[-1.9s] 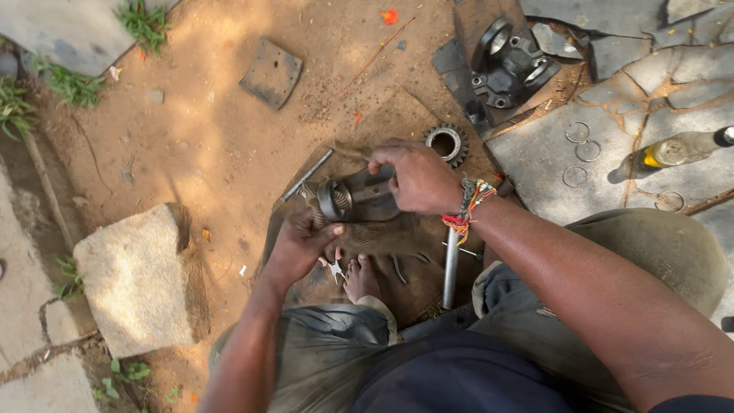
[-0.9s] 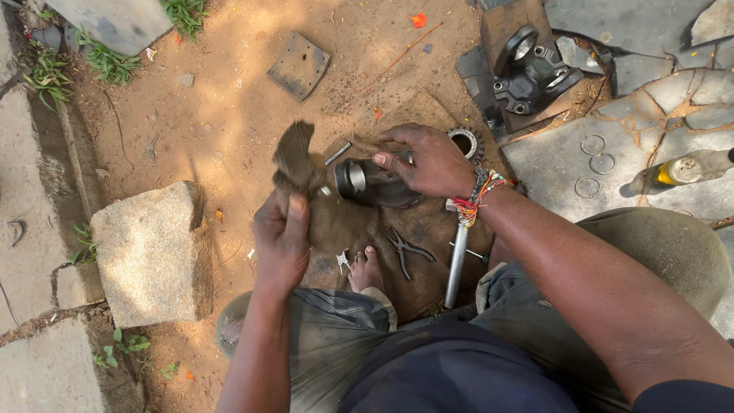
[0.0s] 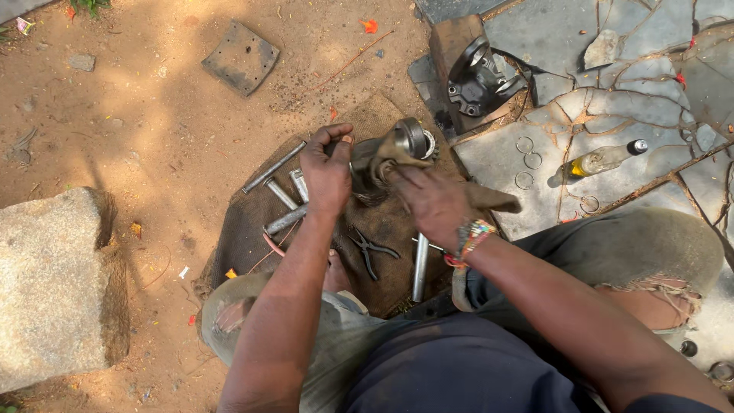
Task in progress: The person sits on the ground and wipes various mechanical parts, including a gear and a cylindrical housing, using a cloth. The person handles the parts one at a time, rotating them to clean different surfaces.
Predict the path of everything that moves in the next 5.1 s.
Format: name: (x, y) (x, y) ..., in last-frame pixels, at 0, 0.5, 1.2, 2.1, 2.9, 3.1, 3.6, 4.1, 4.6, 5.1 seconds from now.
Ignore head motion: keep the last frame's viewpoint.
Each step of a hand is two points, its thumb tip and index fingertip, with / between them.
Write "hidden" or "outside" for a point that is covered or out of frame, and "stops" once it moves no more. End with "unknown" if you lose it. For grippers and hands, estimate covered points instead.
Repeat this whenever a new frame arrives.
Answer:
dark metal drive shaft slip yoke: (376, 161) (372, 146) (371, 154) (344, 192) (300, 211) (293, 206) (299, 206) (346, 166) (317, 197) (317, 206)
brown burlap wiping rag: (396, 163) (377, 163) (397, 179) (398, 185) (313, 182) (317, 219) (338, 220) (356, 201) (346, 178) (326, 181)
left hand: (347, 139)/(350, 128) (344, 138)/(345, 126) (346, 139)/(348, 129) (326, 157)/(312, 138) (270, 149)/(282, 153) (263, 164)/(271, 165) (262, 167)/(260, 163) (358, 186)/(337, 130) (297, 167)/(270, 160) (281, 177)/(259, 170)
right hand: (400, 197)/(392, 173) (391, 193)/(378, 177) (402, 209)/(403, 198) (395, 190)/(390, 175) (314, 205)/(309, 191) (327, 196)/(323, 198) (319, 242)/(325, 216) (360, 191)/(350, 192) (345, 200)/(342, 192) (331, 181)/(328, 188)

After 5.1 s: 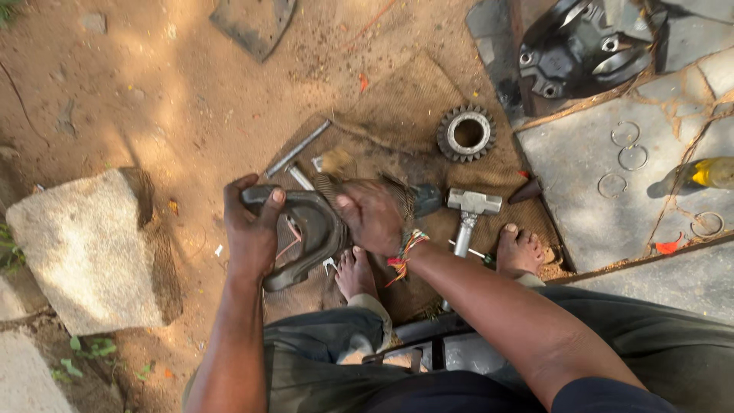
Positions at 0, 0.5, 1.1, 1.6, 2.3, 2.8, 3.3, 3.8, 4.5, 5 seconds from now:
dark metal drive shaft slip yoke: (326, 225) (318, 219) (316, 227) (320, 233) (370, 205) (344, 224) (350, 233) (362, 240) (327, 218) (332, 217)
brown burlap wiping rag: (342, 186) (355, 200) (352, 205) (348, 190) (329, 182) (356, 180) (380, 194) (389, 233) (341, 182) (354, 190)
left hand: (280, 195)/(257, 180) (255, 201)/(252, 210) (257, 200)/(267, 214) (239, 211)/(260, 206) (222, 218)/(281, 212) (219, 216)/(279, 218) (266, 227)/(308, 207) (340, 268)/(330, 237) (218, 167)/(259, 181) (208, 173)/(241, 188)
right hand: (346, 191)/(346, 190) (340, 236)/(334, 193) (335, 243)/(338, 206) (345, 248)/(349, 212) (315, 223)/(308, 202) (369, 195)/(363, 189) (331, 173)/(318, 191) (337, 194)/(343, 201) (334, 246)/(315, 172) (366, 253)/(345, 187)

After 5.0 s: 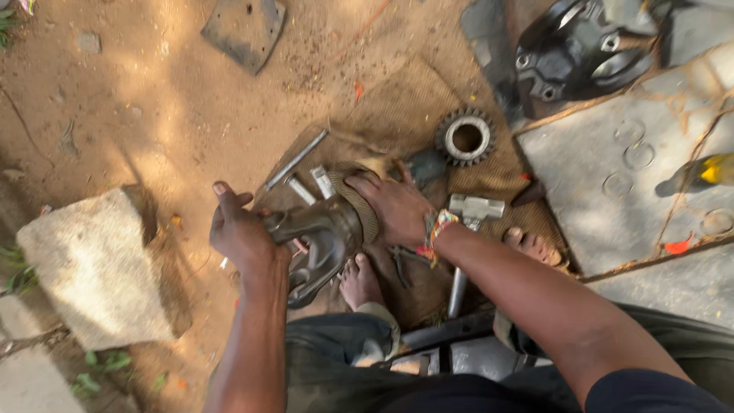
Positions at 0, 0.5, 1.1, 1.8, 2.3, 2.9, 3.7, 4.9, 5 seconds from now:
dark metal drive shaft slip yoke: (338, 224) (346, 216) (351, 216) (338, 222) (382, 235) (404, 266) (354, 179) (316, 191) (321, 201)
brown burlap wiping rag: (361, 193) (380, 178) (374, 181) (357, 194) (386, 204) (398, 219) (368, 149) (332, 166) (336, 186)
left hand: (215, 187)/(247, 199) (204, 197)/(237, 200) (211, 196)/(248, 199) (216, 191)/(251, 195) (414, 284)/(392, 249) (448, 321)/(438, 311) (273, 117)/(272, 121) (249, 205)/(261, 182) (251, 195)/(264, 172)
right hand: (376, 255)/(352, 190) (372, 239)/(373, 176) (374, 237)/(384, 176) (372, 241)/(353, 184) (418, 262)/(362, 195) (449, 249)/(386, 206) (363, 218)/(359, 141) (336, 218)/(329, 160) (342, 239)/(318, 192)

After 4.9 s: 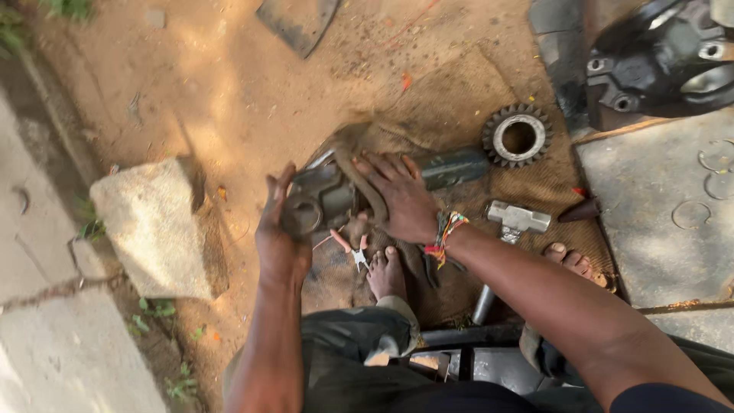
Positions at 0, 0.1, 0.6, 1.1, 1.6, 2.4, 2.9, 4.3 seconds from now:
dark metal drive shaft slip yoke: (342, 190) (346, 201) (376, 190) (376, 185) (381, 188) (385, 205) (383, 212) (382, 219)
brown burlap wiping rag: (361, 166) (363, 187) (388, 209) (392, 229) (417, 237) (436, 137) (467, 156) (386, 254)
left hand: (275, 198)/(290, 176) (279, 189)/(294, 167) (286, 177)/(291, 163) (280, 175)/(288, 160) (282, 171)/(288, 160) (289, 220)/(295, 209) (296, 233)/(304, 220) (351, 212)/(402, 199)
right hand: (359, 218)/(359, 160) (363, 240)/(344, 191) (363, 228)/(360, 219) (376, 248)/(376, 228) (410, 225)/(407, 221) (441, 168)/(450, 140) (464, 165)/(434, 177) (400, 307)/(411, 229)

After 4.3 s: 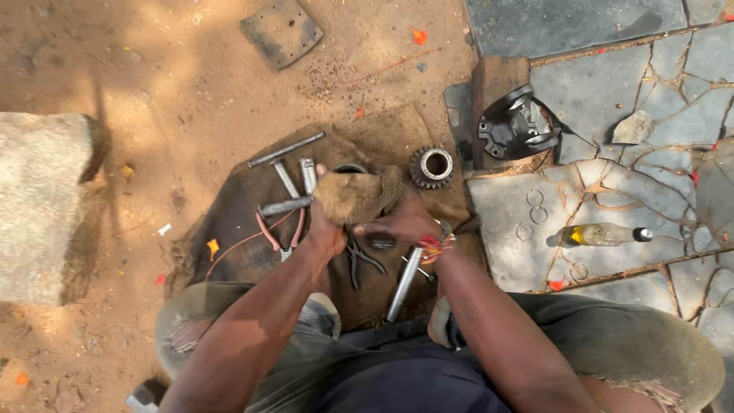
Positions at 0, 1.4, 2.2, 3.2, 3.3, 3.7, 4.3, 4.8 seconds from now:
dark metal drive shaft slip yoke: (351, 174) (458, 208) (456, 210) (466, 209) (459, 205) (449, 204) (425, 192) (402, 203)
brown burlap wiping rag: (356, 195) (415, 200) (430, 211) (446, 218) (426, 209) (421, 207) (400, 201) (401, 247)
left hand: (323, 168)/(358, 174) (420, 230)/(416, 215) (446, 249)/(438, 182) (461, 249)/(453, 172) (444, 250)/(440, 176) (451, 235)/(429, 176) (442, 221)/(406, 178) (395, 238)/(388, 177)
right hand: (364, 233)/(372, 184) (508, 166)/(479, 149) (502, 161)/(468, 135) (503, 155)/(461, 130) (492, 155)/(457, 130) (465, 161)/(438, 153) (462, 150)/(425, 126) (485, 121)/(412, 118)

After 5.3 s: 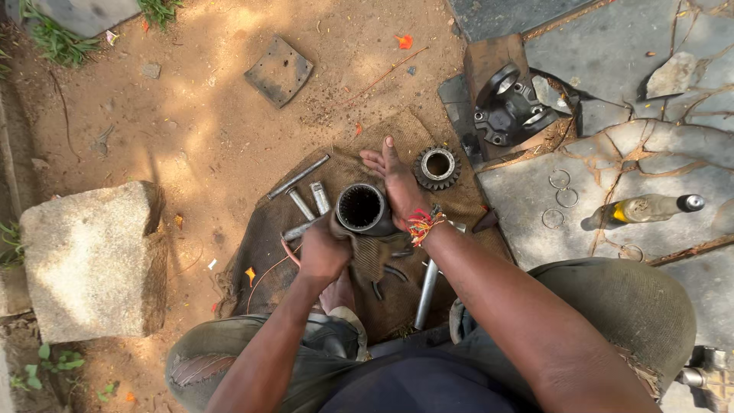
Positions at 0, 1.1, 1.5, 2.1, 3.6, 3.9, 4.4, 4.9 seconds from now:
dark metal drive shaft slip yoke: (362, 210) (317, 211) (307, 211) (303, 213) (300, 225) (302, 223) (297, 220) (287, 211)
brown burlap wiping rag: (369, 252) (367, 194) (334, 192) (343, 202) (331, 203) (351, 231) (335, 237) (313, 214)
left hand: (346, 233)/(346, 213) (214, 188)/(275, 163) (211, 192)/(278, 166) (204, 186)/(268, 167) (202, 197)/(259, 179) stops
right hand: (392, 141)/(360, 153) (353, 209)/(364, 183) (338, 205)/(341, 187) (343, 213)/(343, 195) (324, 197)/(336, 196) (346, 258)/(341, 235) (323, 209)/(325, 205) (318, 228)/(307, 208)

